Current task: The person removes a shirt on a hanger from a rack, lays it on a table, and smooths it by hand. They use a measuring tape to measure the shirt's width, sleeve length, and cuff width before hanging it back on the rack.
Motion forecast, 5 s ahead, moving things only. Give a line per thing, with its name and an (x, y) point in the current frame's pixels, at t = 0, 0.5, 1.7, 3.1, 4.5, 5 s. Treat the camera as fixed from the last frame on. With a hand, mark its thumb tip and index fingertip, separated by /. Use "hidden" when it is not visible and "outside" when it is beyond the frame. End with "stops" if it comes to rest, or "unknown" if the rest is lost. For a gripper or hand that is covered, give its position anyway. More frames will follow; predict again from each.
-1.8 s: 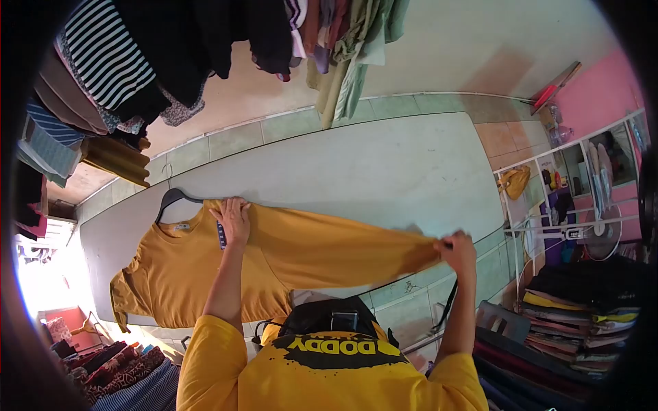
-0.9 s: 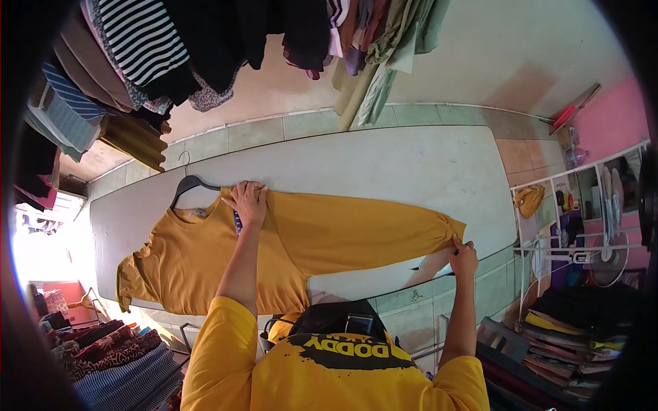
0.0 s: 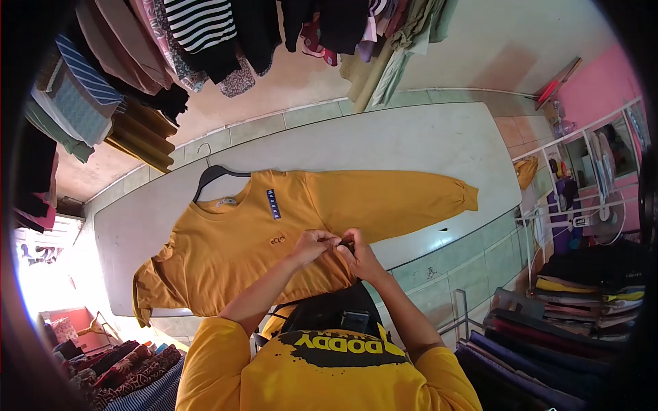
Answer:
mustard long-sleeved shirt with black hanger: (252, 252) (252, 252) (252, 252) (284, 237) (266, 245) (266, 245)
black and pink tape measure with lanyard: (347, 245) (346, 256) (362, 268) (472, 210) (432, 181) (490, 180)
left hand: (338, 239)/(339, 241) (304, 172)/(302, 172) (304, 173)/(302, 172) unknown
right hand: (339, 247)/(347, 233) (339, 255)/(343, 242) (355, 266)/(359, 256) (468, 212)/(473, 195) (427, 178)/(427, 176) (480, 182)/(480, 181)

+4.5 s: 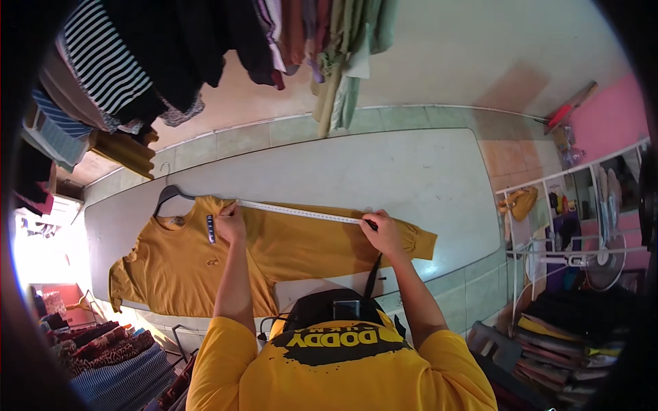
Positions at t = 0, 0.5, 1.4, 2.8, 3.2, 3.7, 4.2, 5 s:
black and pink tape measure with lanyard: (371, 224) (447, 229) (450, 232) (401, 273) (373, 266) (375, 257) (373, 269) (375, 274)
left hand: (239, 204)/(236, 204) (237, 204)/(234, 204) (237, 204)/(233, 204) (325, 268)/(316, 225) (281, 280)/(267, 237) (369, 251)/(367, 249) (369, 223)/(368, 224) (371, 222)/(367, 222)
right hand: (363, 222)/(366, 219) (439, 228)/(440, 226) (442, 230)/(442, 226) (394, 277)/(399, 252) (362, 271)/(363, 249) (372, 260)/(378, 243) (367, 270)/(375, 253) (368, 276)/(374, 261)

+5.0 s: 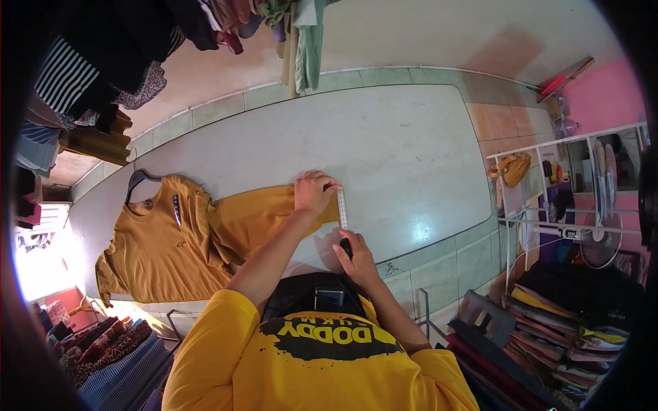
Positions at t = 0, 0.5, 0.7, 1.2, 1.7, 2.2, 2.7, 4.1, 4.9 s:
mustard long-sleeved shirt with black hanger: (167, 250) (167, 250) (167, 250) (173, 253) (183, 241) (184, 255) (157, 231) (153, 227) (177, 220)
black and pink tape measure with lanyard: (345, 247) (338, 245) (365, 229) (398, 237) (298, 304) (307, 314) (176, 199) (334, 231) (334, 231)
left hand: (339, 187)/(336, 188) (297, 213)/(298, 203) (203, 237)/(200, 228) (159, 267)/(152, 258) (121, 219)/(117, 214) (133, 231)/(136, 236) (115, 271)/(121, 276) (122, 247)/(116, 239) (96, 165)/(96, 168)
right hand: (336, 249)/(344, 231) (331, 250)/(336, 218) (361, 231)/(366, 205) (391, 234)/(393, 227) (291, 300)/(291, 296) (298, 299)/(301, 299) (172, 197)/(174, 178) (223, 228)/(225, 206) (226, 239)/(229, 216)

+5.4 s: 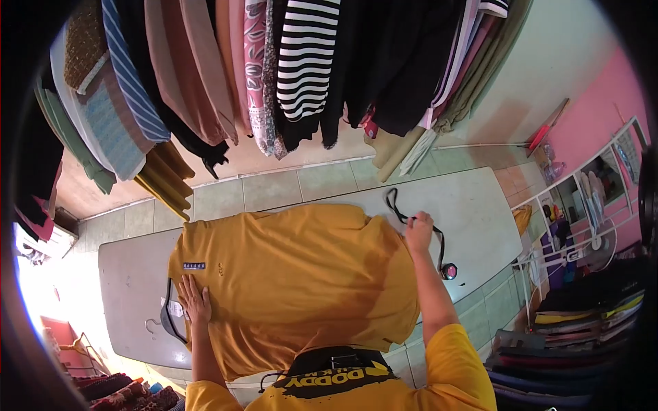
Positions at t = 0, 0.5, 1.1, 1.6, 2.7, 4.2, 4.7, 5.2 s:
right hand: (409, 220)/(417, 215) (372, 245)/(365, 228) (415, 263)/(429, 257) (410, 248)/(419, 242) (404, 222)/(422, 208) (418, 275)/(435, 262) (399, 337)/(399, 335) (410, 330)/(409, 332)

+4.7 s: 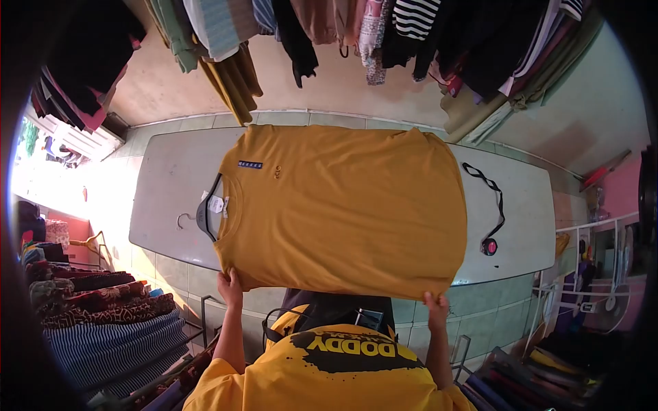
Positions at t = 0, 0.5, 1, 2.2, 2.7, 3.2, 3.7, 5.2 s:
black and pink tape measure with lanyard: (489, 247) (489, 247) (489, 247) (489, 247) (489, 247) (489, 247) (488, 247) (334, 272)
left hand: (231, 269)/(224, 271) (225, 259)/(208, 245) (210, 216)/(202, 207) (259, 191)/(244, 173) (232, 271)/(212, 265) (231, 273)/(220, 266) (235, 285)/(218, 279) (301, 269)/(303, 261)
right hand: (427, 293)/(427, 290) (436, 293)/(434, 295) (438, 292)/(435, 296) (415, 198)/(432, 181) (444, 281)/(453, 278) (431, 287)/(438, 294) (489, 246)/(488, 254) (328, 270)/(327, 262)

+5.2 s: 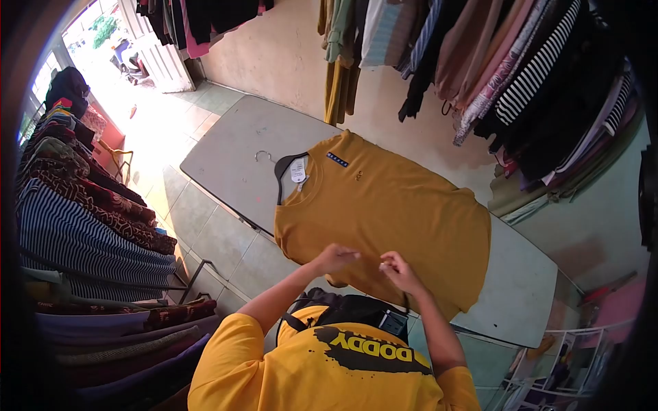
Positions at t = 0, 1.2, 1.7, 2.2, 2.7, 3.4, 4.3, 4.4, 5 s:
black and pink tape measure with lanyard: (390, 266) (428, 280) (453, 289) (485, 304) (485, 304) (485, 304) (442, 286) (476, 286) (598, 284)
left hand: (356, 258)/(358, 254) (274, 208)/(271, 211) (272, 207)/(268, 210) (271, 207)/(265, 209) (270, 208)/(265, 208) (271, 207)/(266, 209) (363, 258)/(359, 235) (353, 261)/(349, 237) (353, 261)/(350, 238)
right hand: (384, 265)/(382, 259) (419, 278)/(421, 281) (443, 288)/(446, 288) (475, 303)/(476, 303) (475, 304)/(476, 303) (474, 303)/(475, 302) (432, 283)/(436, 278) (465, 282)/(468, 280) (595, 272)/(598, 271)

